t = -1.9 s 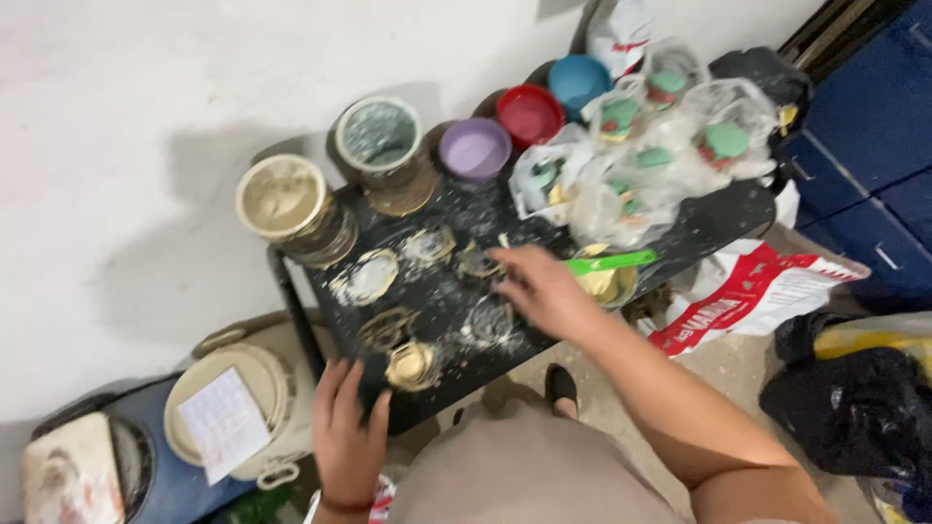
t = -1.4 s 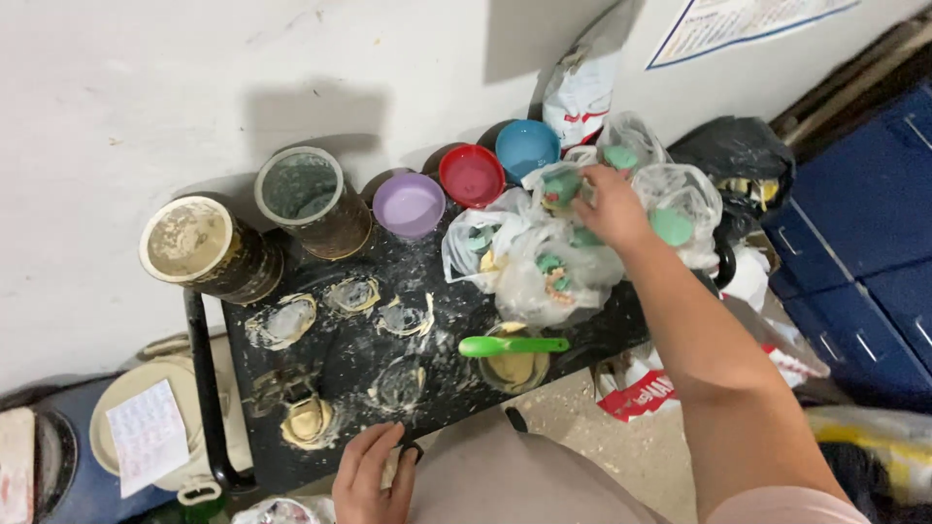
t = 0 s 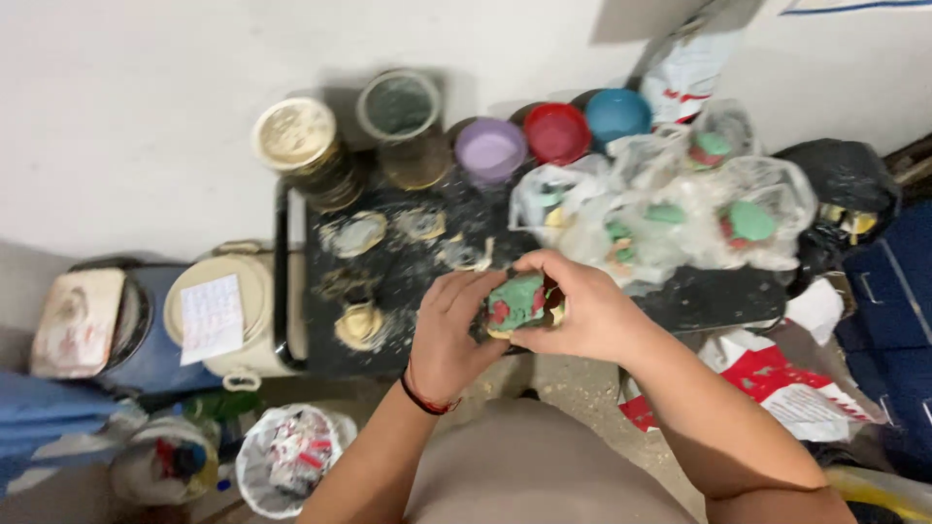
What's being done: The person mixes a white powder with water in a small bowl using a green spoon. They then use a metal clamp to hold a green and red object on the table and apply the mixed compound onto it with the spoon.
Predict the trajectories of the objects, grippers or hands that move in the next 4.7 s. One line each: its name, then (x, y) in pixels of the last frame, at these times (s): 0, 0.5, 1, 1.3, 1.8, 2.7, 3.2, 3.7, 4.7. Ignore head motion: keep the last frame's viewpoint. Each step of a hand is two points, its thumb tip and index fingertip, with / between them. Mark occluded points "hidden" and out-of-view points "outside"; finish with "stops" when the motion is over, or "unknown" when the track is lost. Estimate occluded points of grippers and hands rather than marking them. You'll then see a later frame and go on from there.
green and red dental model: (518, 303) (282, 454) (322, 396) (329, 329) (341, 325) stops
hinged metal clamp: (349, 288) (349, 288) (349, 288) (349, 288) (349, 288) (349, 288) (349, 288) (326, 289) (343, 289)
left hand: (511, 324)/(499, 269) (319, 469)/(299, 406) (332, 416)/(329, 363) (338, 345)/(327, 305) (348, 339)/(339, 303) (322, 342)/(331, 319) (314, 344)/(324, 317) (307, 347)/(312, 320) (326, 332)/(315, 309)
right hand: (513, 340)/(514, 262) (353, 465)/(354, 391) (356, 404)/(350, 354) (350, 345)/(341, 305) (365, 340)/(353, 308) (371, 328)/(352, 316) (374, 328)/(354, 314) (360, 305)/(322, 299) (371, 317)/(358, 304)

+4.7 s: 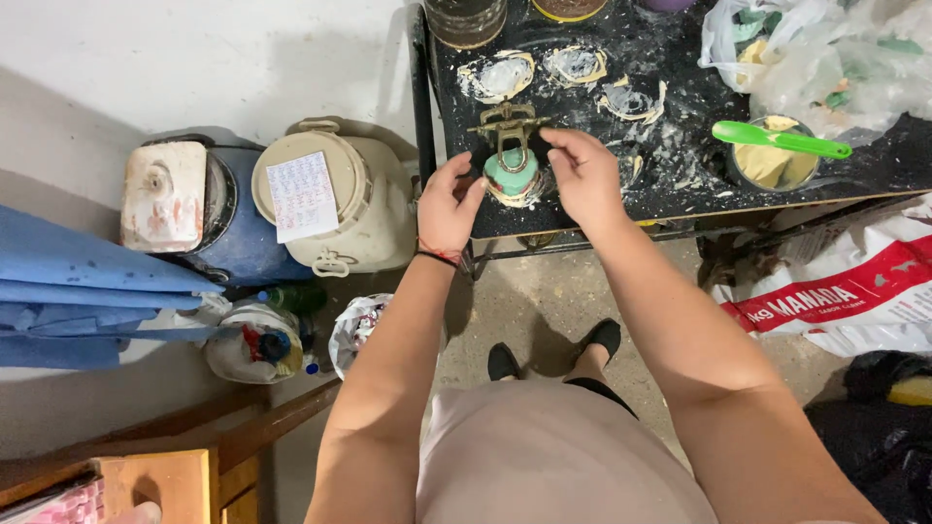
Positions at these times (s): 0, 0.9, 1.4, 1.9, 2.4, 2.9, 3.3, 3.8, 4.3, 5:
green plastic spatula spoon: (781, 140) (781, 140) (781, 140) (781, 140) (781, 140) (781, 140) (781, 140) (781, 140) (809, 117) (749, 164)
small gray mixing bowl: (775, 153) (775, 153) (775, 153) (775, 153) (775, 153) (775, 153) (775, 153) (775, 153) (775, 153) (692, 198)
left hand: (484, 181)/(468, 155) (498, 176)/(476, 151) (498, 177)/(472, 151) (496, 176)/(471, 151) (495, 175)/(469, 150) (495, 175)/(469, 150) (494, 174)/(467, 149) (494, 231)/(476, 201) (697, 208)/(695, 184) (649, 204)/(644, 171)
right hand: (549, 157)/(538, 140) (535, 173)/(545, 151) (535, 171)/(546, 152) (532, 171)/(543, 153) (533, 168)/(542, 152) (534, 169)/(543, 153) (535, 168)/(543, 152) (774, 154)/(775, 149) (836, 130)/(845, 123) (768, 175)/(740, 181)

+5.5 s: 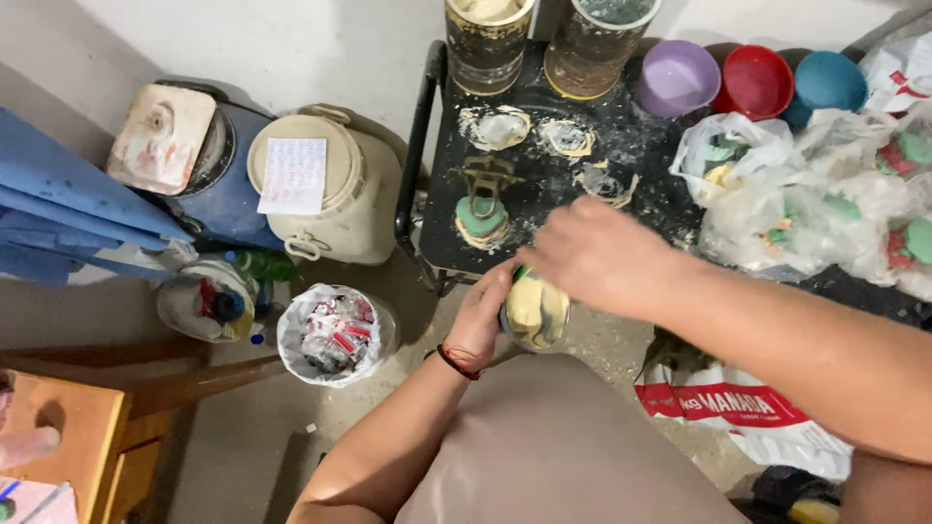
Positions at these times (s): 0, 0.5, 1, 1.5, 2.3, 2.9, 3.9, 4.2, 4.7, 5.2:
green plastic spatula spoon: (520, 272) (464, 307) (483, 277) (496, 245) (471, 308) (527, 219) (509, 206) (518, 203) (524, 204) (459, 291)
small gray mixing bowl: (534, 310) (421, 263) (445, 274) (442, 272) (432, 269) (449, 312) (438, 314) (437, 311) (441, 300) (428, 280)
left hand: (514, 268)/(532, 255) (389, 249)/(407, 216) (408, 247)/(437, 225) (424, 256)/(432, 223) (393, 258)/(415, 229) (412, 288)/(434, 279) (407, 287)/(431, 275) (406, 285)/(433, 272) (402, 280)/(422, 267) (388, 265)/(413, 241)
right hand: (545, 254)/(544, 257) (477, 324)/(484, 311) (508, 284)/(490, 268) (535, 256)/(517, 244) (480, 315)/(490, 308) (537, 222)/(545, 228) (520, 207)/(520, 201) (532, 209)/(532, 201) (539, 210)/(540, 202) (474, 298)/(476, 289)

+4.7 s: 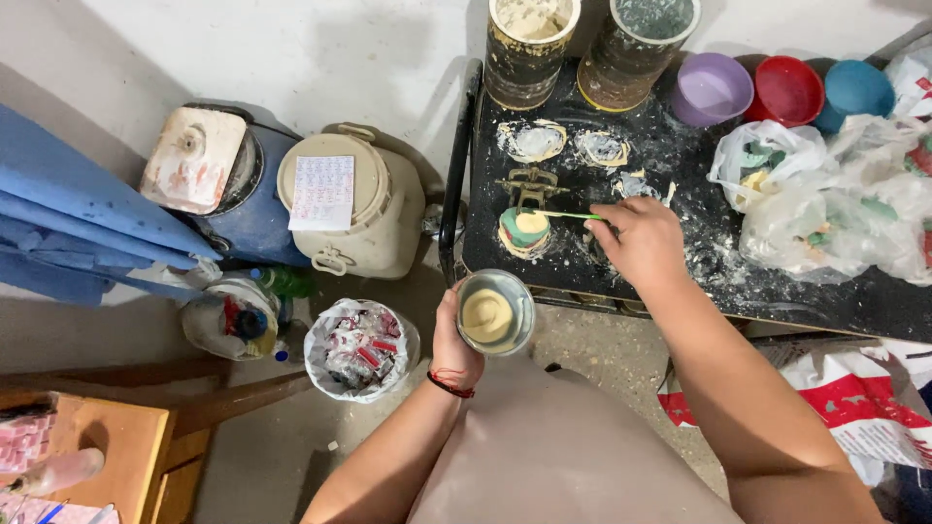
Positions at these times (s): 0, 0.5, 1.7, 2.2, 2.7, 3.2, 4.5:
green plastic spatula spoon: (574, 215) (519, 302) (555, 221) (562, 221) (565, 209) (558, 219) (573, 227)
small gray mixing bowl: (494, 311) (492, 291) (492, 306) stops
left hand: (451, 293)/(469, 279) (448, 277)/(467, 254) (450, 285)/(472, 270) stops
right hand: (591, 221)/(592, 213) (538, 308)/(538, 299) (573, 225)/(570, 211) (578, 225)/(576, 214) (580, 214)/(580, 205) (574, 220)/(572, 214) (597, 228)/(595, 222)

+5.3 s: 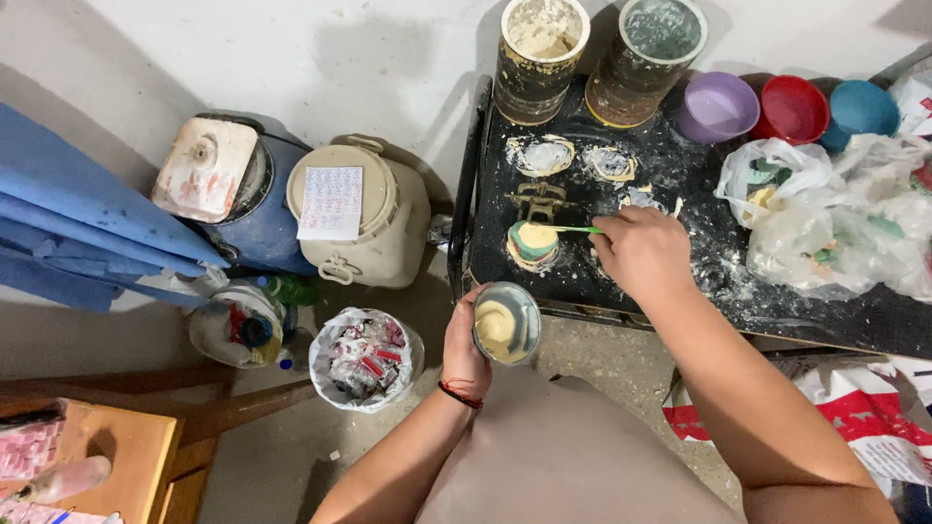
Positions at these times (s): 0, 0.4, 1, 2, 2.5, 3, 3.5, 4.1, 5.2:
green plastic spatula spoon: (577, 229) (591, 238) (586, 232) (537, 280) (511, 326) (548, 318) (664, 268) (660, 266) (612, 292)
small gray mixing bowl: (505, 323) (505, 322) (505, 324) (488, 318) (488, 303) (511, 297) (533, 329) (535, 327) (599, 316)
left hand: (463, 301)/(487, 286) (459, 299)/(488, 285) (460, 300)/(488, 285) (447, 299)/(467, 279) (445, 290)/(455, 269) (467, 284)/(487, 268) (487, 305)/(515, 293) (489, 301)/(517, 289) (588, 272)/(607, 263)
right hand: (598, 232)/(596, 225) (615, 243)/(611, 237) (608, 238)/(604, 232) (561, 279)/(548, 269) (531, 335)/(526, 328) (568, 330)/(558, 332) (684, 272)/(693, 284) (677, 276)/(682, 268) (643, 297)/(644, 292)

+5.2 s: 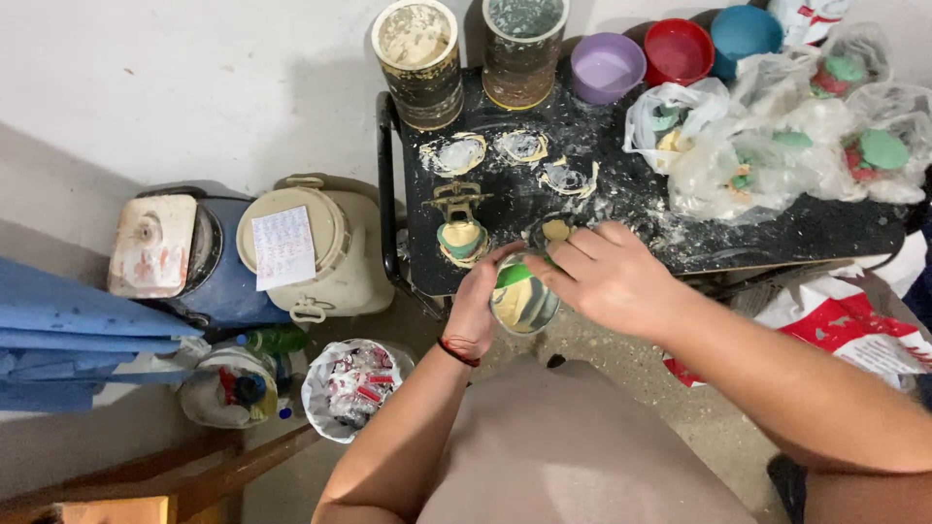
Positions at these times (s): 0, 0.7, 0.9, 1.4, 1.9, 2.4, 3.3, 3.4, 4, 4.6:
green plastic spatula spoon: (517, 274) (534, 311) (571, 276) (574, 255) (529, 313) (576, 234) (574, 219) (575, 222) (625, 283) (690, 296)
small gray mixing bowl: (523, 297) (518, 263) (523, 268) (524, 270) (499, 261) (484, 309) (498, 315) (497, 316) (534, 273) (619, 263)
left hand: (498, 258)/(521, 244) (474, 258)/(492, 230) (484, 243)/(504, 228) (511, 253)/(507, 228) (469, 264)/(472, 228) (443, 291)/(459, 280) (462, 292)/(478, 279) (460, 293)/(477, 280) (497, 247)/(524, 245) (596, 233)/(607, 226)
right hand: (546, 271)/(545, 266) (558, 330)/(541, 322) (589, 293)/(580, 272) (620, 256)/(599, 245) (555, 324)/(541, 319) (594, 243)/(592, 232) (596, 227)/(585, 214) (597, 230)/(588, 218) (657, 290)/(638, 278) (717, 309)/(701, 312)

